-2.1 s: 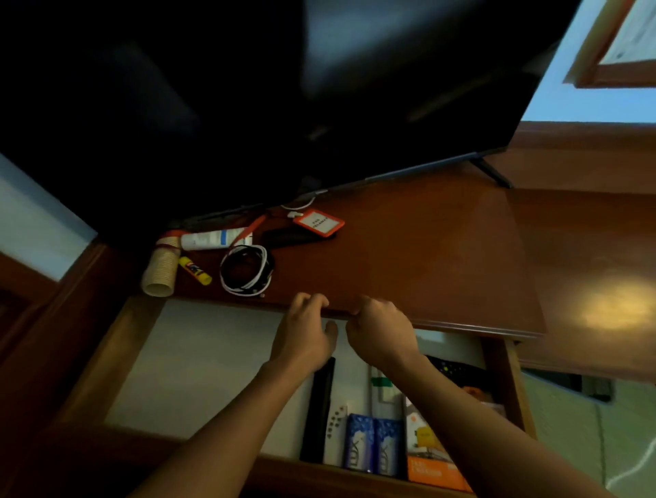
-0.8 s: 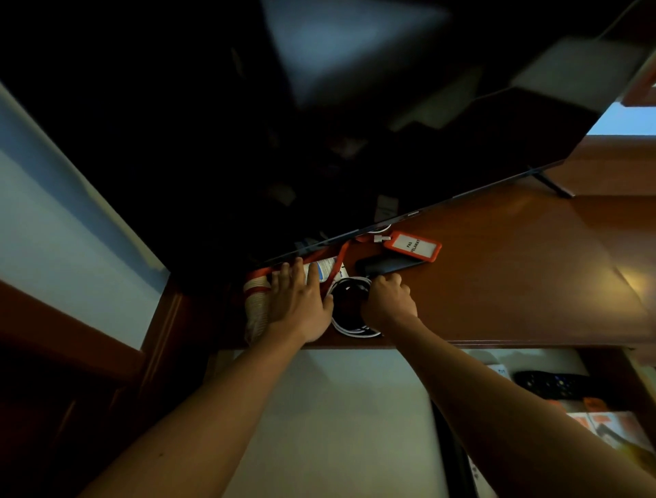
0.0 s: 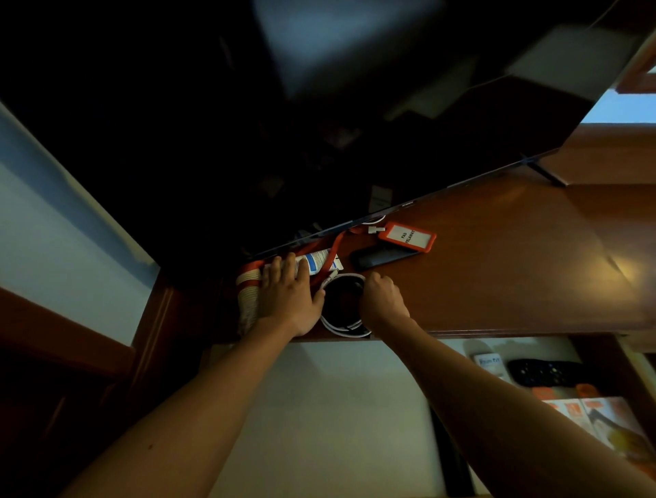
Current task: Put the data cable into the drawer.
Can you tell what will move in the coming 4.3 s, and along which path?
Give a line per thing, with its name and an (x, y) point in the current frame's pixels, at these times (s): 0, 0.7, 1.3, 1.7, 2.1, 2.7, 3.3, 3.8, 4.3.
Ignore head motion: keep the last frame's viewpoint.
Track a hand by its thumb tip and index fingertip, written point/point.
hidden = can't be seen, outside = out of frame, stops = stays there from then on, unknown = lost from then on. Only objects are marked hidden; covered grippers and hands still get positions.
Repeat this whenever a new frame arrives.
coiled black and white cables: (347, 305) (365, 293) (401, 315) (414, 384) (406, 419) (403, 449) (404, 458) (403, 459) (411, 460)
left hand: (323, 286)/(302, 255) (319, 285)/(300, 253) (315, 286)/(298, 252) (316, 285)/(298, 256) (338, 290)/(324, 256) (371, 337)/(366, 299) (367, 343)/(365, 301) stops
right hand: (364, 297)/(368, 284) (380, 285)/(384, 276) (427, 308)/(427, 300) (442, 366)/(435, 366) (429, 405)/(423, 399) (418, 434)/(409, 416) (416, 432)/(416, 419) (418, 443)/(414, 425) (397, 388)/(392, 366)

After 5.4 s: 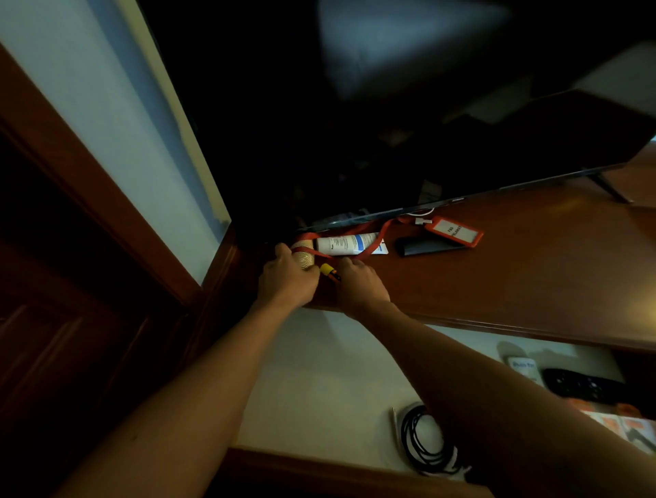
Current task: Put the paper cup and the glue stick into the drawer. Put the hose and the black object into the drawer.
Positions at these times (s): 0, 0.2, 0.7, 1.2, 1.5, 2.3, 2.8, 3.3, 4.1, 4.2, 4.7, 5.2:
stack of paper cups: (301, 261) (303, 274) (337, 307) (375, 347) (367, 389) (361, 408) (368, 412) (371, 418) stops
yellow glue stick: (331, 273) (341, 267) (381, 300) (423, 335) (422, 383) (385, 426) (388, 426) (389, 439) stops
flat black case: (429, 245) (429, 245) (429, 245) (429, 245) (429, 245) (429, 245) (429, 245) (429, 245) (429, 245) (429, 245) (412, 247) (413, 262)
left hand: (316, 266)/(290, 252) (314, 253)/(290, 253) (346, 278)/(335, 295) (392, 353)/(376, 343) (388, 402)/(362, 375) (377, 434)/(352, 404) (377, 437)/(362, 406) (384, 374)/(373, 358) (343, 290)/(339, 261) (363, 285)/(367, 259) (369, 260)/(387, 236) (364, 259)/(375, 235)
right hand: (335, 292)/(338, 265) (341, 272)/(347, 255) (353, 270)/(354, 265) (406, 340)/(411, 333) (413, 392)/(417, 379) (387, 429)/(395, 427) (389, 430)/(397, 429) (415, 380)/(421, 387) (408, 301)/(407, 309) (412, 285)/(411, 285) (421, 270)/(416, 233) (420, 276)/(413, 247)

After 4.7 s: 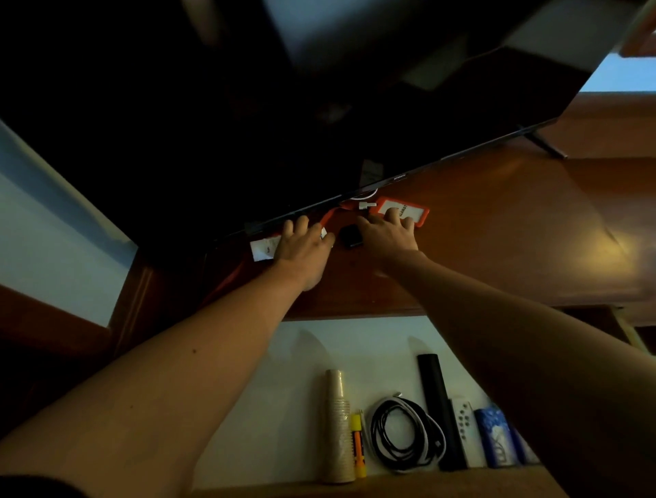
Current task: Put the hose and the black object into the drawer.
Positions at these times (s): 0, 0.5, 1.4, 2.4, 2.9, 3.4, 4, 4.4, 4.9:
white squeeze tube: (279, 245) (284, 244) (281, 243) (329, 274) (323, 375) (297, 416) (300, 426) stops
flat black case: (359, 235) (362, 252) (391, 246) (394, 251) (410, 332) (406, 366) (382, 376) (384, 376) (379, 383)
left hand: (312, 258)/(329, 228) (307, 258)/(316, 228) (312, 236)/(317, 220) (302, 235)/(327, 251) (345, 389)/(345, 368) (304, 392)/(307, 388) (305, 413)/(301, 405) (304, 421)/(296, 410) (310, 421)/(301, 410)
right hand: (370, 260)/(360, 220) (370, 267)/(358, 235) (356, 251)/(369, 220) (374, 257)/(386, 228) (398, 347)/(396, 305) (383, 377)/(372, 330) (375, 391)/(359, 355) (379, 389)/(368, 357) (382, 391)/(361, 360)

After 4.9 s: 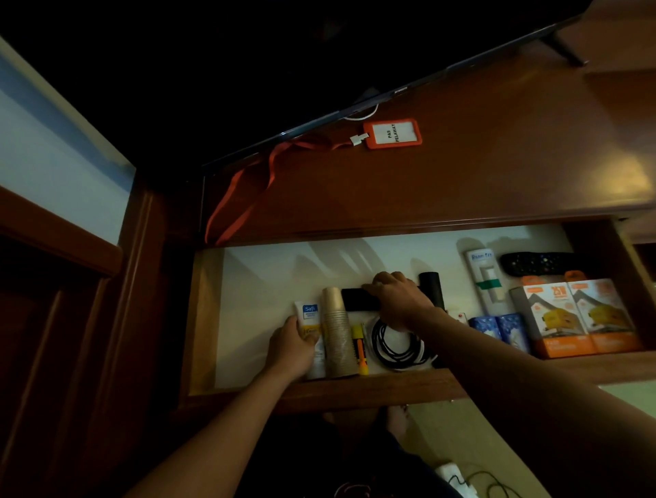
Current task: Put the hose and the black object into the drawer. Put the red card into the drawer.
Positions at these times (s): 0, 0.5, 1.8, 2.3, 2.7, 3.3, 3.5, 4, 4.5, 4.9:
red card holder with lanyard: (393, 133) (393, 133) (393, 133) (391, 133) (389, 147) (409, 162) (416, 177) (430, 212) (488, 247) (520, 186)
left hand: (316, 332)/(308, 324) (317, 335)/(313, 321) (359, 171)/(358, 142) (355, 156)/(352, 121) (358, 157)/(351, 149) (371, 136)/(374, 144) (409, 139)/(409, 151) (424, 236)/(420, 243) (501, 197)/(479, 217) (512, 219)/(511, 244)
right hand: (382, 304)/(363, 280) (389, 308)/(363, 280) (405, 187)/(400, 160) (403, 157)/(399, 119) (401, 160)/(398, 124) (424, 170)/(426, 164) (438, 168)/(425, 176) (477, 198)/(450, 204) (524, 224)/(508, 217) (585, 161)/(555, 169)

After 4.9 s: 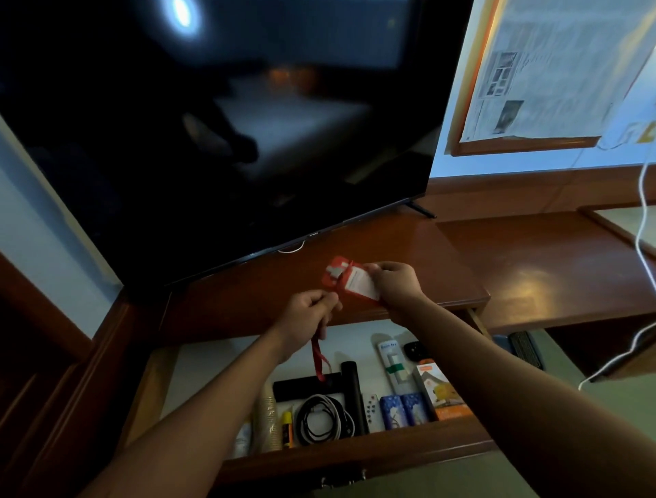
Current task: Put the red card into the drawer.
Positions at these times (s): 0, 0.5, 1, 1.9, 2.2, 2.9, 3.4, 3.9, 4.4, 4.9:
red card holder with lanyard: (354, 280) (350, 329) (349, 294) (346, 345) (341, 342) (331, 353) (323, 355) (320, 357) (315, 359) (314, 359)
left hand: (332, 294)/(339, 309) (334, 293)/(329, 306) (331, 314)/(335, 320) (329, 319)/(336, 333) (327, 330)/(332, 324) (323, 336)/(317, 326) (301, 409)/(295, 397) (298, 420)/(294, 415) stops
right hand: (370, 264)/(362, 269) (348, 303)/(346, 306) (369, 283)/(365, 288) (349, 321)/(346, 320) (343, 327)/(339, 329) (332, 346)/(329, 348) (323, 348)/(326, 347) (319, 351)/(320, 350) (319, 353)/(322, 347) (325, 356)/(332, 345)

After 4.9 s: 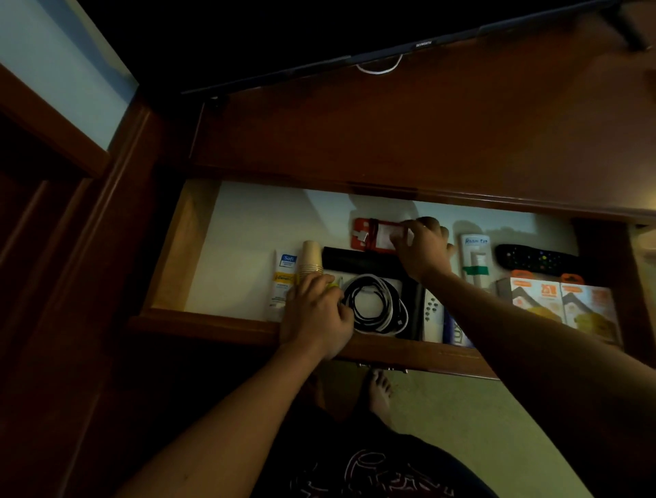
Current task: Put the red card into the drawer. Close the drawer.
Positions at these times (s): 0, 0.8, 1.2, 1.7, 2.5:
red card holder with lanyard: (379, 236) (389, 248) (389, 248) (389, 248) hidden
wooden drawer: (387, 278) (387, 285) (390, 280) (388, 247) (391, 218)
left hand: (344, 303)/(341, 294) (366, 368)/(361, 319) (364, 358)/(366, 308) (365, 287)/(362, 232) (371, 206)/(361, 139)
right hand: (393, 235)/(403, 222) (454, 385)/(456, 334) (459, 373)/(458, 326) (450, 302)/(464, 248) (451, 220)/(473, 151)

